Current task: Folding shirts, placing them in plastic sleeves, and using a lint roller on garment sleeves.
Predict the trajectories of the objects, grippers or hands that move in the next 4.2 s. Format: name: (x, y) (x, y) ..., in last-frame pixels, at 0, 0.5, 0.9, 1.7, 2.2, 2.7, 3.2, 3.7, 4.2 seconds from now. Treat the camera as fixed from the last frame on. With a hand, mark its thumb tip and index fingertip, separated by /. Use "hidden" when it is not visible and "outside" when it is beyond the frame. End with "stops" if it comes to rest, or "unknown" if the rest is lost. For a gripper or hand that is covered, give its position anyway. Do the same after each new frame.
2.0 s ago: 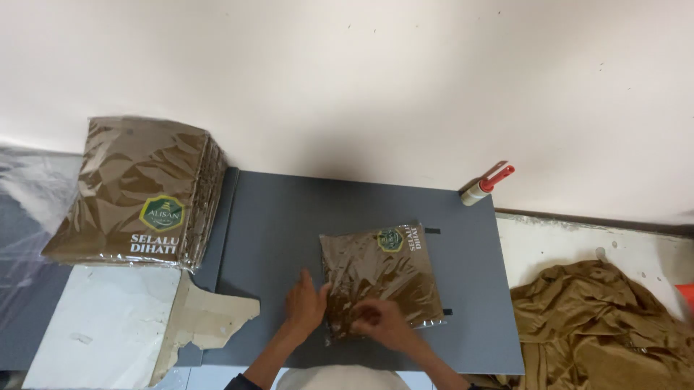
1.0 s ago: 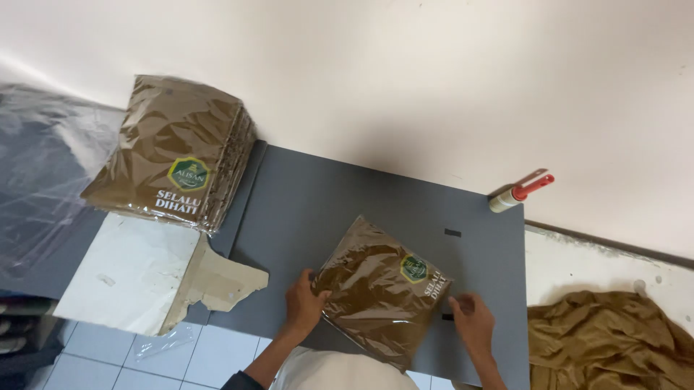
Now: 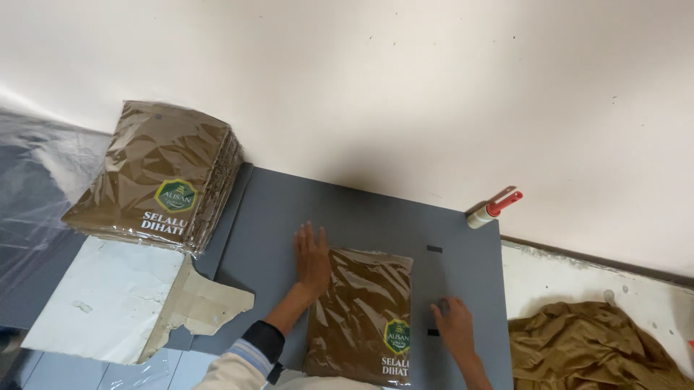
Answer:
folded brown shirt in clear plastic sleeve: (361, 316) (365, 307) (365, 307) (363, 312) (354, 293) (153, 192) (155, 180) (147, 170) (145, 157)
left hand: (325, 255)/(317, 231) (360, 283)/(350, 248) (360, 282)/(352, 246) (312, 349)/(300, 350) (312, 330)/(306, 316) (85, 224)/(91, 208) (98, 192)/(98, 186) (109, 119)/(89, 105) (140, 171)/(121, 134)
right hand: (431, 309)/(438, 304) (389, 271)/(399, 248) (389, 268)/(400, 247) (408, 266)/(405, 269) (403, 254)/(396, 252) (225, 129)/(217, 129) (219, 122)/(225, 124) (206, 120)/(233, 116) (145, 181)/(181, 152)

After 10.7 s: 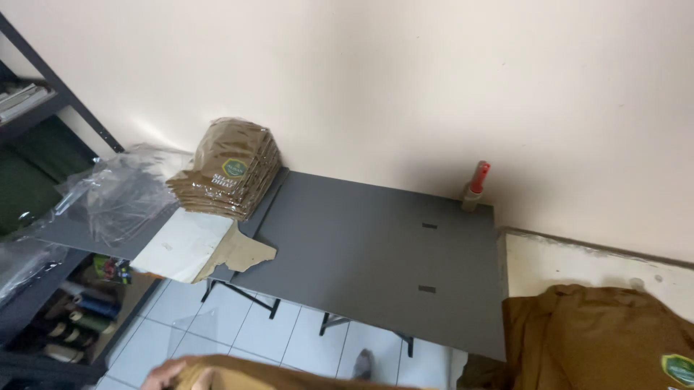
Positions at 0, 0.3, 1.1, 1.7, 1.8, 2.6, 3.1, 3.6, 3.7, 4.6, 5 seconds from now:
brown long-sleeved shirt with green logo: (271, 378) (328, 279) (340, 271) (335, 273) (336, 271) (340, 245) (342, 248) (334, 264) stops
lint roller with red handle: (476, 187) (476, 187) (476, 187) (476, 187) (476, 187) (476, 187) (476, 187) (476, 187) (479, 205) (464, 290) (402, 301)
left hand: (212, 381)/(207, 365) (199, 217)/(185, 230) (344, 225)/(339, 225) (336, 253)/(333, 246) (335, 255)/(334, 250) (304, 196)/(292, 202) (339, 263)/(335, 220) (342, 260)/(327, 219) (336, 274)/(327, 228) (316, 299)/(321, 246) (339, 279)/(326, 242)
right hand: (600, 373)/(617, 345) (450, 240)/(464, 215) (370, 295)/(367, 289) (461, 259)/(468, 257) (464, 255)/(469, 250) (465, 230)/(468, 215) (427, 235)/(448, 221) (461, 171)/(480, 171) (469, 173)/(479, 179) (449, 289)/(453, 289) (401, 296)/(403, 287)

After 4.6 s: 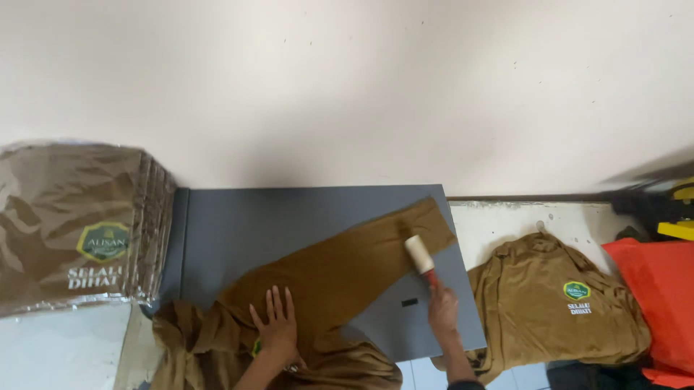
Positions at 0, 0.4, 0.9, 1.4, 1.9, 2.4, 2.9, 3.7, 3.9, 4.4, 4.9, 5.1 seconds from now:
lint roller with red handle: (426, 269) (376, 302) (471, 238) (401, 250) (363, 287) (478, 229) (449, 245) (474, 263) (484, 261) (440, 271) (346, 298) (362, 257)
left hand: (306, 365)/(284, 289) (320, 322)/(288, 281) (313, 313)/(278, 276) (307, 312)/(274, 260) (292, 300)/(283, 269) (284, 297)/(276, 274) (282, 310)/(271, 284) (309, 314)/(264, 261) (304, 316)/(278, 281) (322, 349)/(319, 338) (291, 295)/(264, 260) (295, 306)/(255, 261)
right hand: (432, 287)/(435, 285) (394, 314)/(393, 303) (466, 254)/(467, 256) (413, 270)/(412, 258) (379, 291)/(385, 287) (475, 244)/(477, 245) (450, 262)/(454, 260) (474, 281)/(477, 279) (480, 277)/(484, 274) (452, 292)/(451, 279) (374, 297)/(364, 287) (374, 273)/(369, 262)

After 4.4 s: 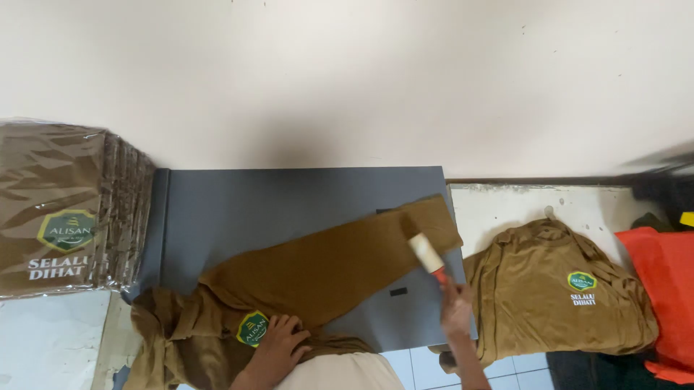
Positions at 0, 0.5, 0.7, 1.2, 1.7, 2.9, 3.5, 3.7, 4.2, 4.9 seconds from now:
lint roller with red handle: (436, 269) (335, 297) (354, 254) (319, 247) (324, 231) (382, 257) (374, 315) (451, 284) (362, 272) (336, 247)
left hand: (309, 349)/(307, 336) (278, 294)/(250, 259) (281, 307)/(240, 261) (277, 311)/(235, 259) (276, 312)/(235, 260) (292, 333)/(285, 264) (317, 347)/(321, 322) (323, 346)/(321, 327) (305, 328)/(273, 282) (310, 344)/(324, 313)
right hand: (447, 291)/(447, 277) (365, 297)/(354, 286) (366, 271)/(360, 259) (335, 260)/(327, 248) (345, 252)/(339, 240) (400, 272)/(398, 260) (398, 324)/(397, 314) (458, 303)/(463, 292) (379, 286)/(376, 273) (351, 253)/(346, 241)

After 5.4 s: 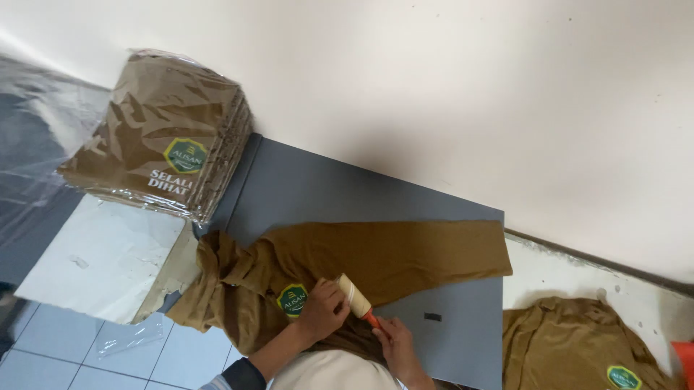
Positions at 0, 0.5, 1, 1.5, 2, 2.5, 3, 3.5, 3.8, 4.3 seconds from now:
lint roller with red handle: (365, 312) (417, 309) (518, 303) (415, 289) (439, 267) (521, 263) (343, 259) (364, 298) (501, 315) (457, 269)
left hand: (344, 303)/(339, 304) (367, 338)/(360, 330) (348, 288)/(329, 253) (338, 273)/(316, 235) (335, 265)/(329, 236) (326, 265)/(314, 232) (296, 256)/(300, 226) (314, 273)/(322, 246) (313, 281)/(326, 252) (365, 291)/(361, 255)
right hand: (378, 328)/(379, 318) (426, 331)/(429, 322) (504, 316)/(507, 316) (426, 307)/(426, 300) (445, 290)/(447, 282) (513, 278)/(513, 283) (361, 271)/(360, 263) (384, 314)/(383, 302) (500, 332)/(504, 338) (455, 285)/(461, 281)

